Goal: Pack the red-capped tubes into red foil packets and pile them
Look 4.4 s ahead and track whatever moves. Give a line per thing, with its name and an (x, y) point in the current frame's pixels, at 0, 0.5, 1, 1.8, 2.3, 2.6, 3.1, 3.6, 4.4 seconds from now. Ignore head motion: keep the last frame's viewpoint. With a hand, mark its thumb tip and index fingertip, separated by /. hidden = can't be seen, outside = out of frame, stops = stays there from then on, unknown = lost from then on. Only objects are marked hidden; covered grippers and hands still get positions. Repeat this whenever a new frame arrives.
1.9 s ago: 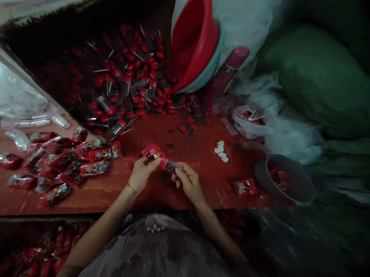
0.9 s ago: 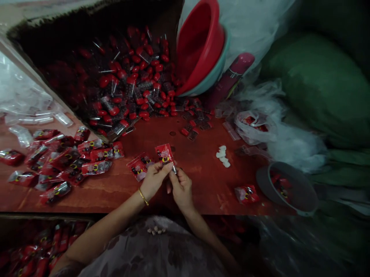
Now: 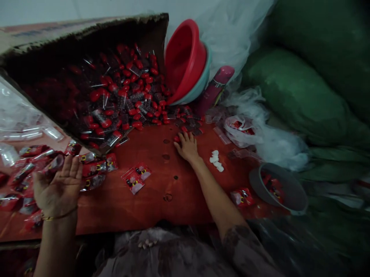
red foil packet: (143, 172) (143, 172) (149, 165) (153, 165) (144, 166) (145, 168) (143, 168) (148, 169) (150, 164)
red-capped tube: (179, 138) (168, 155) (169, 157) (169, 157) (170, 157) (165, 164) (168, 175) (163, 180) (162, 177)
left hand: (42, 168)/(67, 161) (145, 169)/(145, 164) (144, 167)/(145, 160) (146, 169)/(148, 170) (147, 164)/(145, 167) (146, 163)/(145, 168) (145, 164)/(143, 170) (151, 168)/(150, 170) (160, 172)/(158, 171)
right hand: (176, 142)/(178, 134) (166, 169)/(164, 161) (148, 168)/(149, 168) (159, 166)/(158, 176) (172, 158)/(165, 151) (167, 166)/(164, 155) (170, 179)/(168, 171) (166, 184)/(165, 175) (160, 179)/(160, 171)

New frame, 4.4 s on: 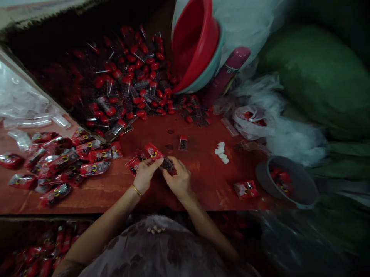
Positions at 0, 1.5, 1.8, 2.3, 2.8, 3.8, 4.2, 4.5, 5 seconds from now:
red foil packet: hidden (144, 159) (144, 159) (153, 152) (154, 157) (152, 155) (153, 157) (153, 153) (154, 149)
red-capped tube: (183, 143) (178, 146) (175, 149) (176, 150) (176, 150) (173, 167) (170, 167) (167, 163) (163, 160)
left hand: (163, 159)/(162, 159) (123, 150)/(124, 146) (148, 158)/(148, 154) (156, 158)/(153, 148) (157, 159)/(155, 159) (152, 152)/(150, 155) (156, 155)/(155, 157) (163, 160)/(160, 159) (163, 158)/(167, 157)
right hand: (164, 167)/(164, 159) (175, 157)/(175, 148) (164, 162)/(162, 158) (160, 156)/(157, 160) (161, 159)/(158, 166) (170, 172)/(171, 170) (166, 171)/(167, 171) (163, 166)/(163, 166) (164, 166)/(160, 165)

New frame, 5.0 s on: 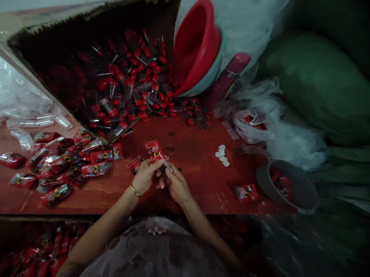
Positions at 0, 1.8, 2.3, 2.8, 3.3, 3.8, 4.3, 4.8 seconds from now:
red foil packet: hidden (142, 159) (142, 159) (142, 159) (142, 159) (142, 159) (146, 156) (153, 151)
left hand: (164, 161)/(168, 160) (135, 179)/(139, 163) (142, 177)/(142, 160) (147, 171)/(143, 156) (147, 171)/(142, 158) (144, 179)/(138, 166) (147, 174)/(142, 162) (147, 165)/(144, 157)
right hand: (165, 168)/(161, 168) (184, 115)/(186, 107) (200, 112)/(205, 109) (184, 113)/(188, 109) (174, 124)/(178, 119) (141, 161)/(141, 152) (151, 156)/(152, 148) (158, 155)/(158, 155)

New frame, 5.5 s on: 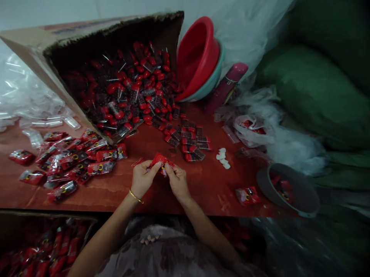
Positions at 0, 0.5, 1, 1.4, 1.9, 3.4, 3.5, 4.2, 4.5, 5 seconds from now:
red foil packet: (160, 163) (164, 162) (164, 164) (163, 163) (160, 161) (164, 162) (161, 162) (168, 168) (156, 156) (158, 162)
red-capped tube: (194, 156) (194, 156) (194, 156) (194, 156) (191, 158) (175, 173) (173, 173) (171, 170) (166, 169) (163, 168)
left hand: (160, 163)/(162, 164) (161, 162)/(161, 167) (163, 161)/(163, 164) (164, 161)/(162, 161) (159, 157)/(160, 163) (171, 170)/(169, 170) (170, 169)/(171, 172) (174, 179)/(171, 181) (165, 162)/(166, 163) (166, 166)/(170, 167)
right hand: (166, 164)/(163, 174) (166, 165)/(163, 167) (169, 164)/(164, 169) (173, 162)/(166, 165) (198, 154)/(198, 149) (173, 173)/(172, 178) (170, 175)/(169, 179) (177, 165)/(178, 163) (171, 177)/(169, 179) (163, 173)/(165, 181)

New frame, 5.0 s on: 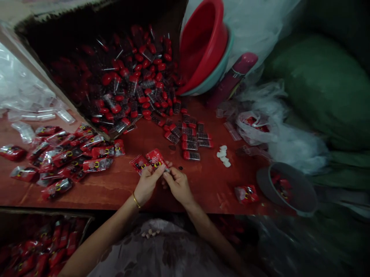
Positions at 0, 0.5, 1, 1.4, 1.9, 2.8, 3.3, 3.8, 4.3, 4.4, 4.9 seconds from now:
red foil packet: (140, 164) (140, 164) (140, 164) (151, 157) (156, 162) (154, 160) (156, 165) (152, 162) (147, 160) (145, 162) (88, 143)
red-capped tube: (191, 155) (188, 156) (182, 159) (187, 158) (187, 158) (179, 171) (170, 173) (165, 166) (158, 167) hidden hidden
left hand: (166, 165)/(170, 166) (87, 145)/(106, 144) (147, 159)/(148, 154) (150, 153)/(151, 148) (159, 161)/(158, 159) (155, 156)/(153, 160) (159, 161)/(158, 161) (163, 163)/(162, 163) (161, 166)/(164, 166) (160, 167)/(163, 168) (96, 147)/(101, 149)
right hand: (162, 172)/(164, 180) (184, 157)/(187, 153) (174, 163)/(175, 158) (163, 163)/(161, 156) (162, 162)/(159, 170) (179, 172)/(180, 168) (171, 174)/(171, 172) (164, 168)/(165, 167) (159, 173)/(161, 172) (156, 172)/(161, 174) (178, 151)/(183, 143)

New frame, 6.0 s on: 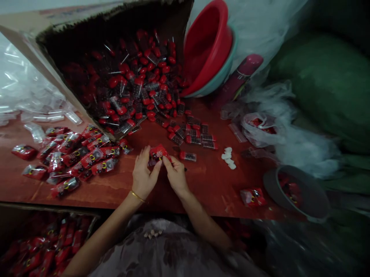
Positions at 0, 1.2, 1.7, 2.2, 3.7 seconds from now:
red foil packet: (159, 153) (156, 157) (160, 161) (159, 161) hidden
red-capped tube: (188, 156) (186, 158) (172, 176) (173, 165) hidden
red-capped tube: (194, 140) (194, 140) (194, 140) (194, 140) (183, 158)
left hand: (159, 161)/(155, 149) (155, 154)/(153, 159) (161, 160)/(161, 159) (169, 166)/(165, 163) (151, 158)/(151, 152)
right hand: (164, 158)/(159, 161) (184, 162)/(186, 158) (176, 174)/(173, 172) (173, 166)/(172, 163) (180, 162)/(183, 154)

